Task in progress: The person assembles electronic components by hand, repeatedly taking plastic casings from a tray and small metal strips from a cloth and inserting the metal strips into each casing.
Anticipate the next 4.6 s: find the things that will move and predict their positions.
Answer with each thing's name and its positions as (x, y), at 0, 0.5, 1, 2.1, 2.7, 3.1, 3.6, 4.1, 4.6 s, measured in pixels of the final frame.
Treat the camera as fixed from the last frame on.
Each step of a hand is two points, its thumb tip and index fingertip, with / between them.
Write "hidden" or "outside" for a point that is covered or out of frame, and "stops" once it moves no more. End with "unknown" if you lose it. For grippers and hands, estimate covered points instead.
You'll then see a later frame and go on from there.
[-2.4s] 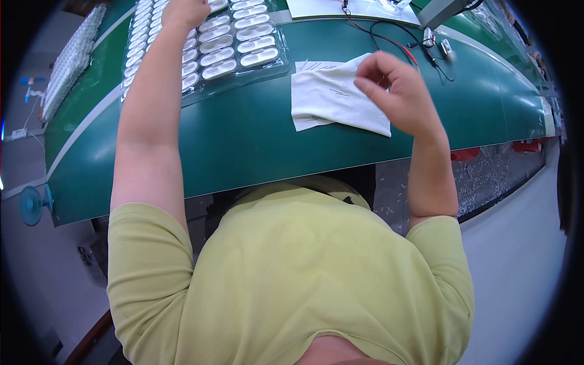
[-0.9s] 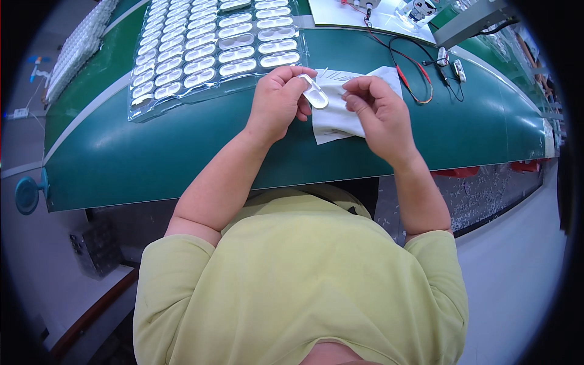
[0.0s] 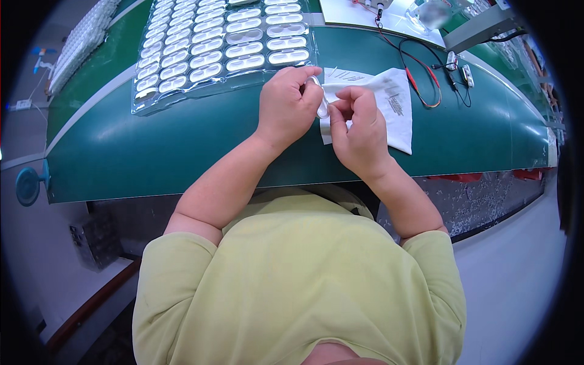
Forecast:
white oval plastic casing: (318, 97) (319, 99) (323, 104) (302, 69) outside (243, 8) stops
white oval plastic casing: (243, 1) (243, 1) (243, 1) (243, 1) (243, 1) outside (284, 34) (340, 120) (334, 127)
left hand: (310, 79)/(318, 69) (311, 82)/(322, 74) (316, 86)/(329, 79) (295, 57)/(306, 53) (235, 2)/(225, 5) outside (263, 26)/(278, 18) (331, 105)/(336, 103) (329, 106)/(328, 108)
right hand: (334, 108)/(344, 98) (328, 113)/(329, 94) (332, 109)/(334, 94) (351, 95)/(352, 72) (352, 92)/(352, 75) (359, 86)/(360, 73) (368, 115)/(368, 108) (369, 103)/(370, 92) (369, 102)/(368, 94)

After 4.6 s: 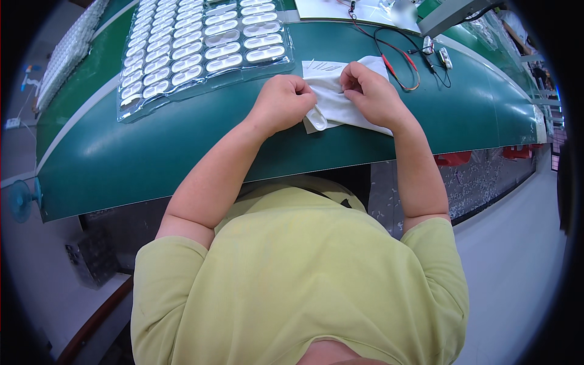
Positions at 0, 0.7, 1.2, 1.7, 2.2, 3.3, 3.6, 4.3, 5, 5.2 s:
white oval plastic casing: (315, 117) (313, 119) (313, 119) (300, 84) (291, 83) (291, 81) (289, 82) (296, 87) stops
small thin metal strip: hidden hidden (345, 89) (319, 90) (305, 89) (306, 88) (298, 90) (302, 87) (303, 89) hidden
left hand: (309, 98)/(309, 101) (307, 99)/(302, 102) (308, 99)/(303, 102) (287, 77)/(303, 71) (289, 70)/(296, 63) (289, 70)/(294, 62) (287, 69)/(291, 59) (295, 73)/(303, 64) stops
right hand: (349, 91)/(347, 84) (351, 90)/(351, 82) (352, 87)/(349, 86) (327, 90)/(321, 82) (309, 92)/(321, 87) (309, 92)/(319, 86) (306, 96)/(310, 86) (306, 94)/(306, 79) (306, 96)/(308, 80) (311, 87)/(309, 73)

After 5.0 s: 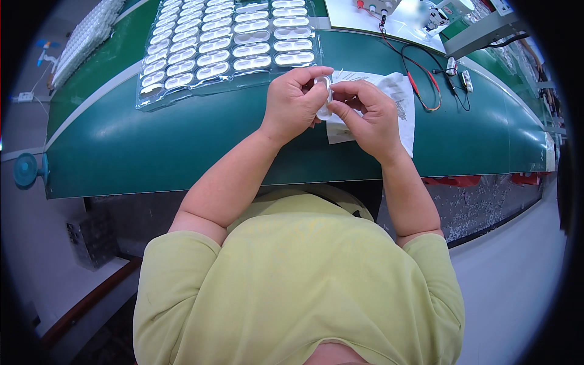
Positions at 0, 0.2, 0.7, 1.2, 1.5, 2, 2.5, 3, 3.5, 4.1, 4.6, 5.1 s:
white oval plastic casing: (323, 98) (323, 93) (288, 35) outside stops
white oval plastic casing: hidden hidden outside outside outside outside (317, 91) (331, 102) (332, 103) (311, 82) (314, 84) (315, 85)
small thin metal strip: hidden hidden hidden hidden hidden hidden hidden (346, 74) (347, 73) (335, 82) (331, 88) (330, 89)
left hand: (324, 83)/(332, 74) (322, 78)/(329, 71) (274, 26)/(277, 22) outside outside outside (318, 77)/(330, 69) (340, 96)/(337, 92) (341, 97)/(340, 89) (314, 62)/(316, 60) (312, 59)/(312, 63) (314, 60)/(312, 64)
right hand: (332, 105)/(335, 90) (338, 97)/(337, 82) (368, 82)/(359, 76) (357, 85)/(349, 82) (355, 88)/(348, 85) (426, 81)/(421, 76) (358, 73)/(355, 66) (355, 76)/(352, 66) (356, 75)/(353, 69) (337, 87)/(328, 78) (334, 90)/(344, 84) (334, 91)/(345, 83)

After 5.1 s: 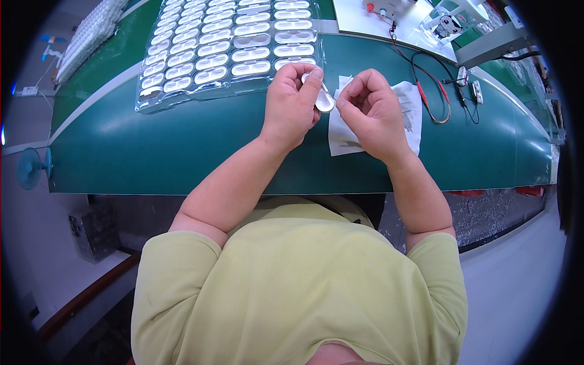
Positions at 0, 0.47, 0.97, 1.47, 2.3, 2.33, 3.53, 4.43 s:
white oval plastic casing: (320, 94) (321, 94) (319, 95) (323, 103) (325, 101) (325, 101) (321, 98) outside
left hand: (320, 68)/(318, 71) (322, 71)/(319, 69) (318, 70)/(317, 59) (322, 76)/(325, 67) (323, 76)/(324, 66) (323, 76)/(324, 66) (319, 69)/(323, 63) outside
right hand: (340, 101)/(351, 94) (339, 102)/(350, 96) (332, 110)/(328, 90) (333, 107)/(333, 90) (336, 110)/(342, 108) (336, 110)/(342, 108) (353, 83)/(346, 70) (345, 89)/(340, 83)

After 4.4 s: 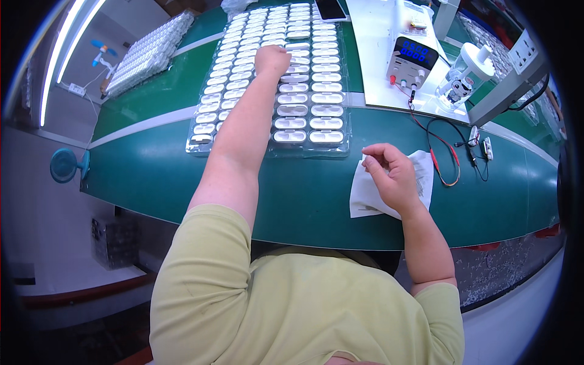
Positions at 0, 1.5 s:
white oval plastic casing: (298, 53) (360, 172)
left hand: (287, 55)/(284, 53) (368, 165)/(366, 164)
right hand: (369, 160)/(366, 154) (378, 144)/(375, 135)

